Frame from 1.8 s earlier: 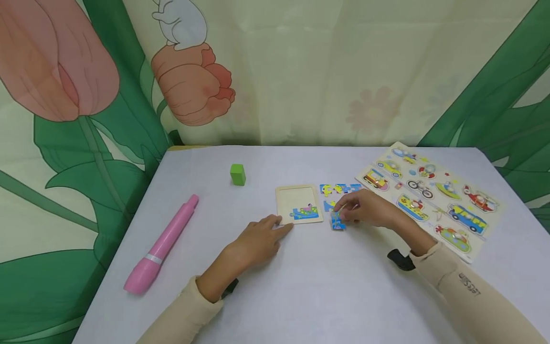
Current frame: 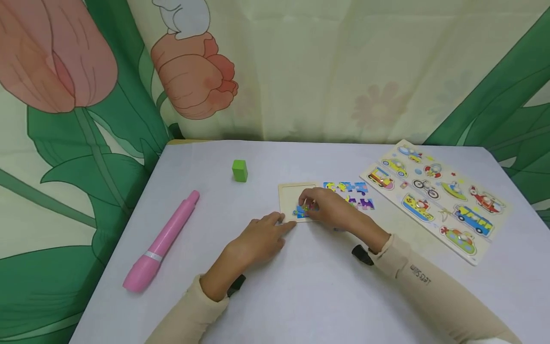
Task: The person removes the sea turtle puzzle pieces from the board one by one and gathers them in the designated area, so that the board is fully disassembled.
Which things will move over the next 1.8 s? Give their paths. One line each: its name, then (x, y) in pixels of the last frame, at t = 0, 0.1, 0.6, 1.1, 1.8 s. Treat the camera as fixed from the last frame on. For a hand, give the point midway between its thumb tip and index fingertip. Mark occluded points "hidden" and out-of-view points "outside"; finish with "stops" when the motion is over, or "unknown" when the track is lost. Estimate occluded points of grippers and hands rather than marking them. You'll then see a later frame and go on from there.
blue and green jigsaw piece: (301, 211) (302, 211) (335, 207) (359, 225) hidden
right hand: (307, 211) (308, 209) (344, 205) (365, 222) (325, 224)

